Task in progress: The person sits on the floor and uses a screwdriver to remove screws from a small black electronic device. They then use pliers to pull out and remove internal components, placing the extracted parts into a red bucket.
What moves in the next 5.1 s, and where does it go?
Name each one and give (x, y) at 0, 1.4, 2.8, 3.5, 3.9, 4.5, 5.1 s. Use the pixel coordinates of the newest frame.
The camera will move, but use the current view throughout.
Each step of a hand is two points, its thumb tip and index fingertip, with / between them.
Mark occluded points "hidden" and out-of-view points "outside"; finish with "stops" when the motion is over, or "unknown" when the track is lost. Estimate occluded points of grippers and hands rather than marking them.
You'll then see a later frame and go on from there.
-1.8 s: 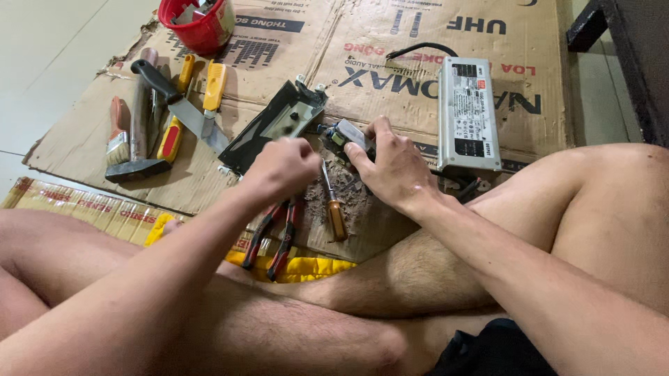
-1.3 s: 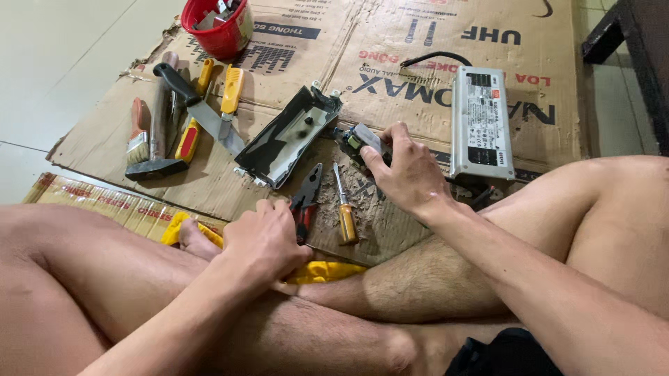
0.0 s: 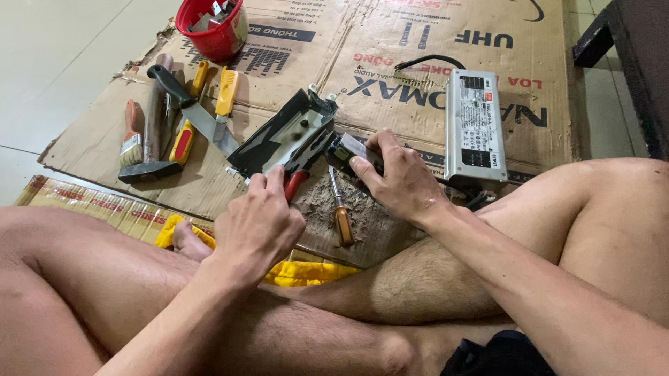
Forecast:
red and black pliers: (300, 165) (281, 268) (281, 268) (281, 268) (281, 268) (281, 268) (315, 174)
black electronic module with silver plate: (368, 162) (387, 151) (401, 172) (401, 172) (401, 172) (387, 144) (383, 165)
small metal component: hidden hidden (337, 198) (337, 193) (337, 190) outside hidden
left hand: (284, 212)/(277, 174) (325, 159)/(327, 162) (336, 194)/(338, 197) (328, 179)/(335, 187) (333, 168)/(333, 170) outside (332, 231)/(322, 220)
right hand: (356, 161)/(368, 151) (373, 155)/(380, 145) (341, 190)/(341, 191) (358, 171)/(356, 194) (413, 123)/(430, 101) (373, 186)/(400, 147) (381, 202)/(387, 161)

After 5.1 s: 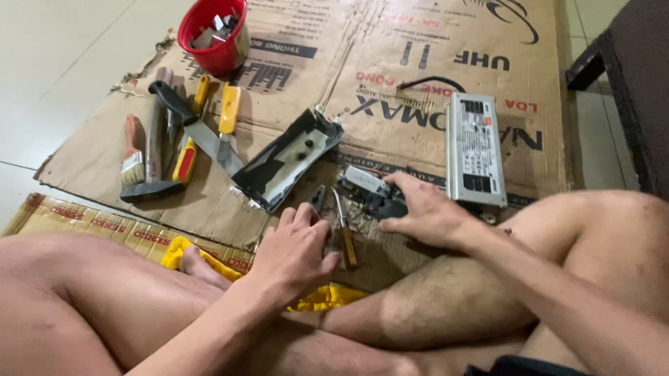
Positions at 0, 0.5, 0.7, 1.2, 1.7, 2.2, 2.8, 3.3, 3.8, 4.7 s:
red and black pliers: (317, 202) (274, 219) (268, 230) stops
orange-handled screwdriver: (345, 232) (345, 232) (336, 219) (327, 239) (319, 219) (328, 213) (333, 211) (334, 214) (332, 211) (327, 206)
black electronic module with silver plate: (387, 198) (379, 218) (375, 214) (376, 221) (362, 215) (361, 212) stops
left hand: (334, 256)/(323, 244) (324, 243)/(314, 243) (357, 250)/(340, 246) (311, 265)/(301, 271) (315, 234)/(310, 232) (319, 242)/(327, 239) (348, 230)/(329, 237) (329, 234)/(333, 219) (347, 223)/(336, 227) (328, 220)/(331, 206)
right hand: (381, 226)/(384, 184) (382, 242)/(379, 197) (383, 237)/(383, 190) (383, 237)/(381, 196) (353, 216)/(367, 197) (353, 218)/(365, 197) (354, 219)/(367, 199) (356, 217)/(370, 198) (360, 219)/(368, 197) (353, 217)/(364, 196)

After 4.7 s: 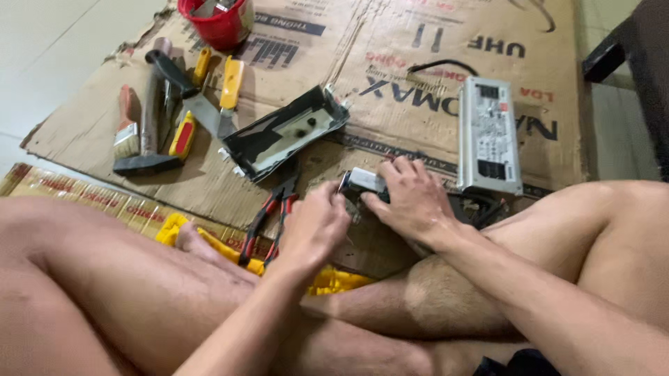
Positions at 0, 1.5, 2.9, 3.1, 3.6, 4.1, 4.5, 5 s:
red and black pliers: (280, 201) (312, 200) (316, 198) (316, 197) (316, 196) (316, 207) stops
orange-handled screwdriver: (342, 185) (318, 266) stops
left hand: (344, 198)/(347, 185) (297, 222)/(285, 205) (290, 210)/(293, 194) (294, 203)/(293, 192) (302, 223)/(295, 191) (314, 224)/(299, 228) (314, 224)/(292, 209) (315, 225)/(293, 208)

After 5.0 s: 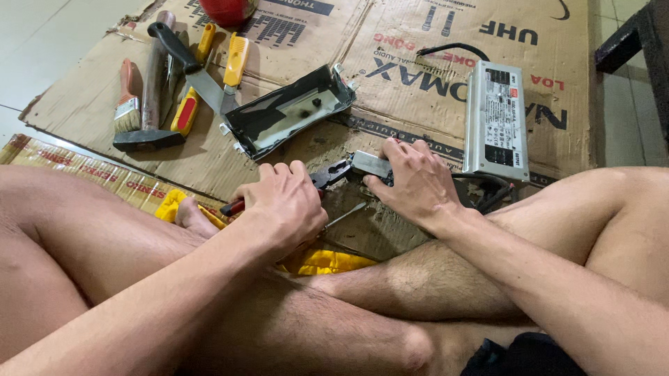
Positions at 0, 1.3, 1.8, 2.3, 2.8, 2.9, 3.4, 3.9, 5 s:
red and black pliers: (318, 181) (322, 181) (303, 224) (309, 148) (262, 178) stops
left hand: (313, 204)/(291, 187) (316, 199)/(306, 209) (339, 207)/(329, 208) (305, 177)/(292, 157) (341, 168)/(340, 173) (341, 169)/(337, 175) (341, 169)/(343, 174) (342, 166)/(345, 160) (341, 170)/(352, 163)

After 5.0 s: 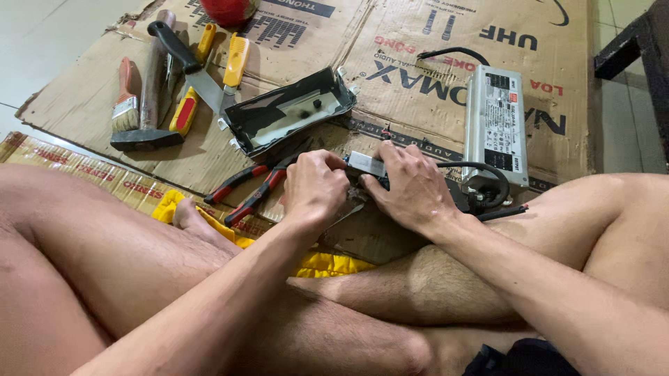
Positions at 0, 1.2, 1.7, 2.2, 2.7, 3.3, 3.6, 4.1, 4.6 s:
red and black pliers: (263, 180) (281, 173) (300, 175) (304, 171) (303, 181) (307, 185) (305, 177) (306, 186) (310, 175)
black electronic module with silver plate: (378, 170) (426, 187) (427, 188) (428, 190) (381, 175) stops
left hand: (339, 174)/(350, 166) (277, 206)/(257, 182) (305, 200)/(269, 185) (295, 202)/(279, 184) (294, 216)/(277, 188) (280, 207)/(276, 181) (274, 190)/(278, 169) (297, 208)/(285, 182) (282, 180)/(289, 164)
right hand: (368, 177)/(377, 164) (345, 170)/(351, 162) (339, 165)/(351, 161) (339, 166)/(354, 158) (363, 185)/(378, 170) stops

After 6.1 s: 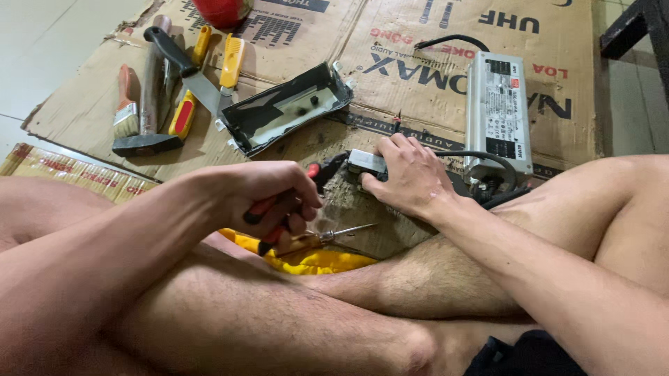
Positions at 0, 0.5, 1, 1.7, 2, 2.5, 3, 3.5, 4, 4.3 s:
red and black pliers: (308, 183) (313, 183) (302, 160) (299, 175) (298, 181) (297, 189) stops
black electronic module with silver plate: (379, 168) (378, 172) (443, 180) (443, 180) (443, 180) (405, 189) (409, 186) (400, 177) (401, 186) (395, 181)
red plastic bucket: (223, 10) (223, 10) (223, 10) (223, 10) (223, 10) (223, 10) (223, 10) (206, 8) (216, 82) (170, 135)
left hand: (311, 215)/(309, 207) (315, 222)/(313, 215) (317, 183)/(319, 184) (344, 133)/(343, 151) (329, 133)/(350, 144) (236, 27)/(261, 35) outside (214, 24)/(210, 38) (216, 105)/(207, 116) (165, 161)/(168, 180)
right hand: (363, 175)/(379, 162) (357, 156)/(359, 152) (376, 141)/(379, 147) (353, 151)/(352, 154) (338, 159)/(338, 146) (362, 167)/(375, 174) (363, 165)/(375, 166) (357, 153)/(372, 161) (362, 164)/(376, 171) (353, 171)/(369, 167)

